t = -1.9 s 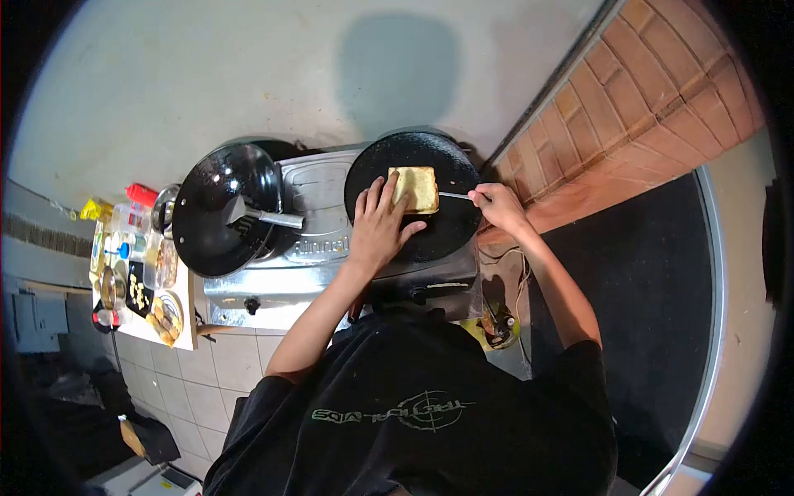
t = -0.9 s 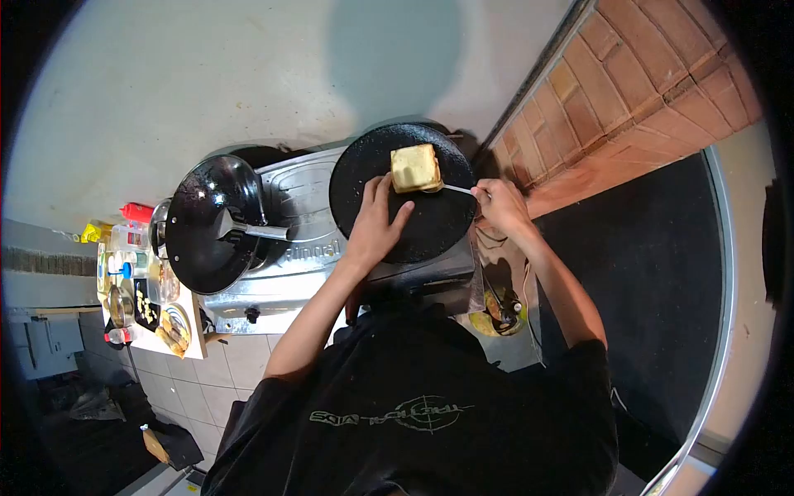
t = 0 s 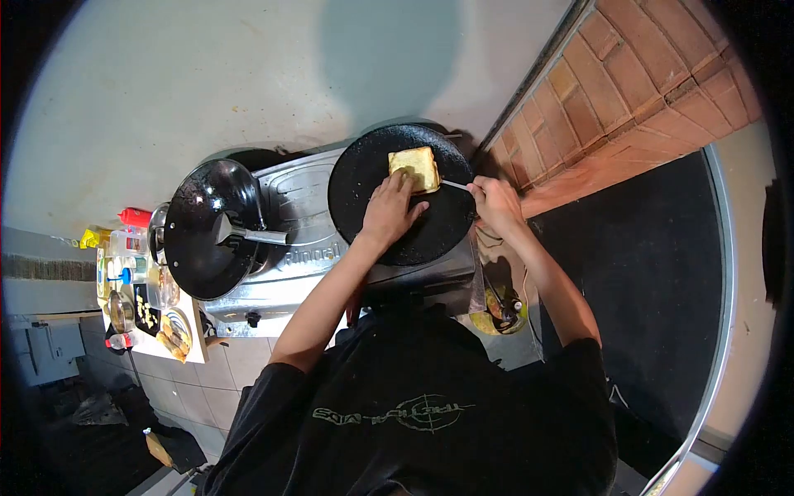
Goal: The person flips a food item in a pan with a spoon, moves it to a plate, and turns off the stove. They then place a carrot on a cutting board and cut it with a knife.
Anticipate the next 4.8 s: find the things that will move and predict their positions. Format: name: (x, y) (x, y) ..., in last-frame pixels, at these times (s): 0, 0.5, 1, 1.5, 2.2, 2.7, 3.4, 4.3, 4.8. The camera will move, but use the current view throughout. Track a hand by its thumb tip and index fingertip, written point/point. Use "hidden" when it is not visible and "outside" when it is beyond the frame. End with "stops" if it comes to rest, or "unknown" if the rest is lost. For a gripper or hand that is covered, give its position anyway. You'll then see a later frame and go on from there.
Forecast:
square toasted sandwich: (414, 170) (415, 186) (402, 206) stops
metal spoon: (454, 185) (450, 193) (416, 255) (437, 229) (465, 270) (478, 329) (518, 331) (462, 167) (453, 167)
left hand: (423, 201)/(409, 172) (400, 204)/(386, 185) (332, 272)/(326, 260) (334, 290)/(330, 292) (413, 311)/(398, 313) (421, 304)/(408, 306) (418, 301)/(406, 296) (315, 315)/(318, 315) (357, 283)/(351, 275)
right hand: (470, 182)/(474, 186) (467, 198)/(472, 203) (446, 275)/(447, 270) (463, 252)/(460, 251) (469, 307)/(463, 298) (481, 365)/(475, 358) (526, 355)/(518, 350) (482, 147)/(490, 154) (468, 139)/(473, 154)

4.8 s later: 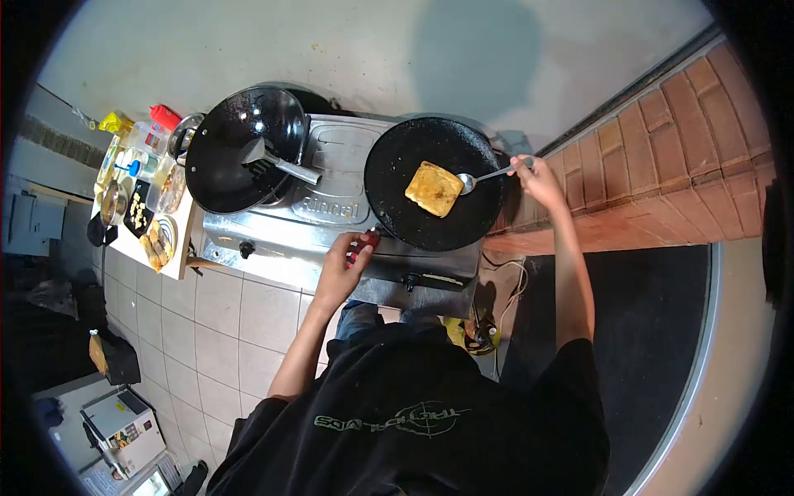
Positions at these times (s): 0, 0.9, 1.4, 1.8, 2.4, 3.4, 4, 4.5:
square toasted sandwich: (434, 188) (422, 177) (412, 168) (394, 161) (415, 159) (459, 220) (474, 271) (486, 448)
metal spoon: (490, 175) (459, 183) (454, 175) (438, 173) (457, 181) (487, 259) (497, 324) (474, 479)
left hand: (369, 245)/(365, 236) (352, 277)/(350, 272) (342, 251)/(342, 248) (329, 241)/(331, 238) (325, 232)/(328, 230) (359, 205)/(377, 211) (419, 216)/(444, 235) (496, 393)/(507, 407)
right hand: (513, 156)/(512, 170) (483, 171)/(475, 184) (478, 165)/(471, 180) (464, 164)/(457, 178) (489, 178)/(478, 191) (517, 272)/(500, 277) (530, 350)/(510, 350) outside

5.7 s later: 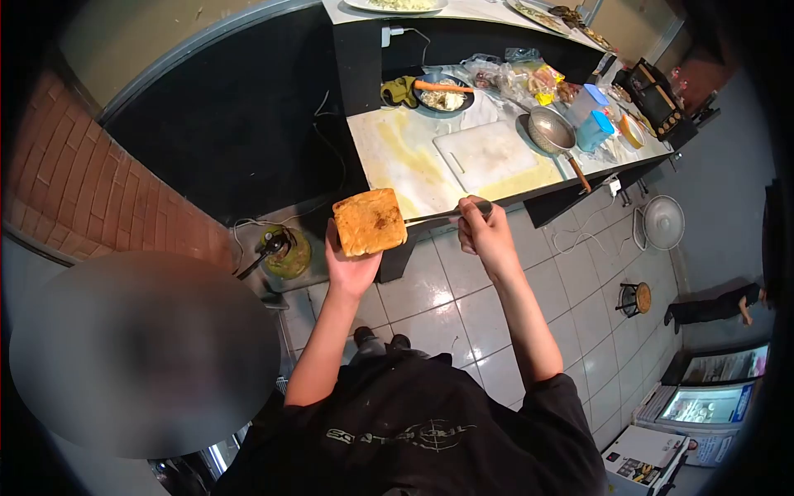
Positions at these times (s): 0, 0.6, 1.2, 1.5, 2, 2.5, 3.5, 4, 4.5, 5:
square toasted sandwich: (370, 222) (313, 270) (303, 450) outside outside stops
metal spoon: (428, 218) (362, 242) (300, 435) outside outside outside outside outside outside outside
left hand: (333, 216)/(356, 198) (272, 285)/(286, 255) (292, 476)/(275, 455) outside outside outside outside outside outside outside
right hand: (461, 195)/(459, 214) (383, 203)/(388, 225) (279, 418)/(294, 419) outside outside outside outside outside outside outside

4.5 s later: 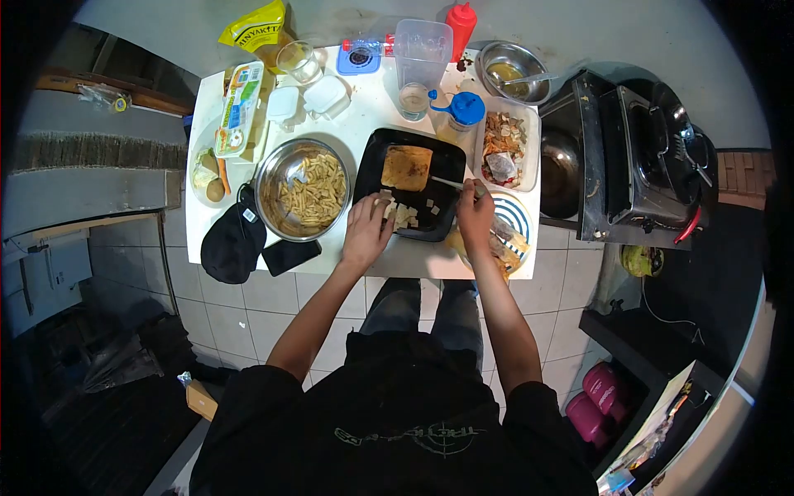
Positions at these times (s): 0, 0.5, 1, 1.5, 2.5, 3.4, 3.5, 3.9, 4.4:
metal spoon: (449, 182) (457, 175) (485, 210) (538, 253) (627, 416) (714, 307) (719, 289) (719, 221) (710, 206)
left hand: (391, 217)/(386, 197) (378, 227)/(377, 215) (385, 245)/(381, 244) (429, 254)/(423, 255) (593, 360)/(589, 359) (671, 273)/(670, 271) (669, 267)/(669, 264) (672, 264)/(668, 266) (684, 270)/(678, 274)
right hand: (468, 177)/(462, 191) (473, 170)/(472, 176) (524, 218)/(513, 229) (566, 265)/(554, 265) (621, 421)/(616, 422) (710, 320)/(705, 318) (718, 302)/(713, 300) (723, 230)/(719, 228) (713, 218)/(710, 221)

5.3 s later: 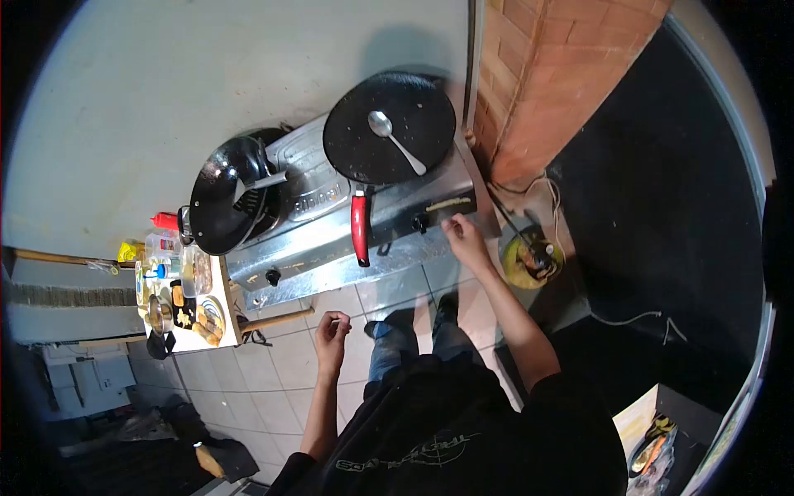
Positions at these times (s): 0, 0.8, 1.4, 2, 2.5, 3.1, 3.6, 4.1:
left hand: (347, 315)/(347, 317) (297, 326)/(300, 322) (314, 385)/(338, 366) (451, 465)/(463, 453) outside (597, 486)/(612, 479) stops
right hand: (441, 220)/(449, 222) (423, 217)/(436, 218) (345, 355)/(363, 332) outside outside outside outside outside

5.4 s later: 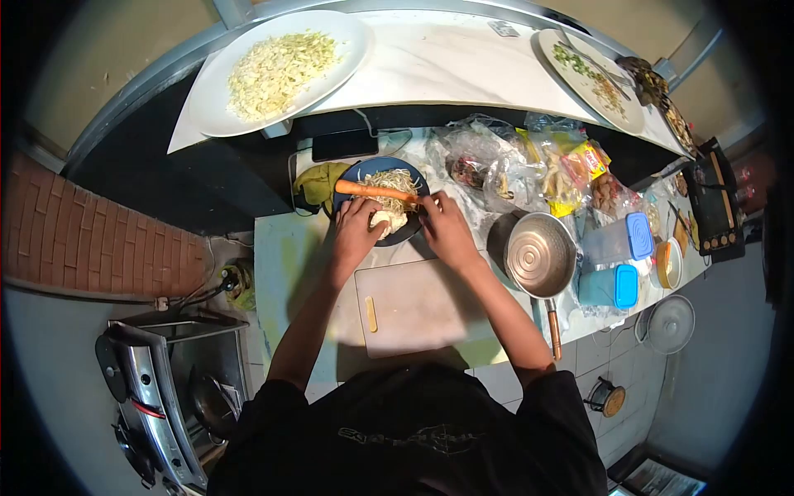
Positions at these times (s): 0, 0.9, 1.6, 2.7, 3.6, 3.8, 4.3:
metal saucepan with wooden handle: (540, 254) (540, 254) (540, 254) (540, 254) (539, 253) (559, 245) (497, 49)
orange carrot: (378, 192) (392, 237) (406, 285) (402, 290) (415, 279) stops
left hand: (384, 220)/(378, 206) (367, 239)/(359, 214) (375, 295)/(366, 286) (384, 304)/(384, 293) (393, 288)/(393, 286) (392, 287)/(391, 285) (393, 288)/(384, 289)
right hand: (424, 218)/(423, 198) (442, 244)/(439, 236) (466, 299)/(461, 289) (470, 298)/(458, 283) (545, 322)/(548, 322) (575, 333)/(578, 329) (599, 149)/(599, 146)

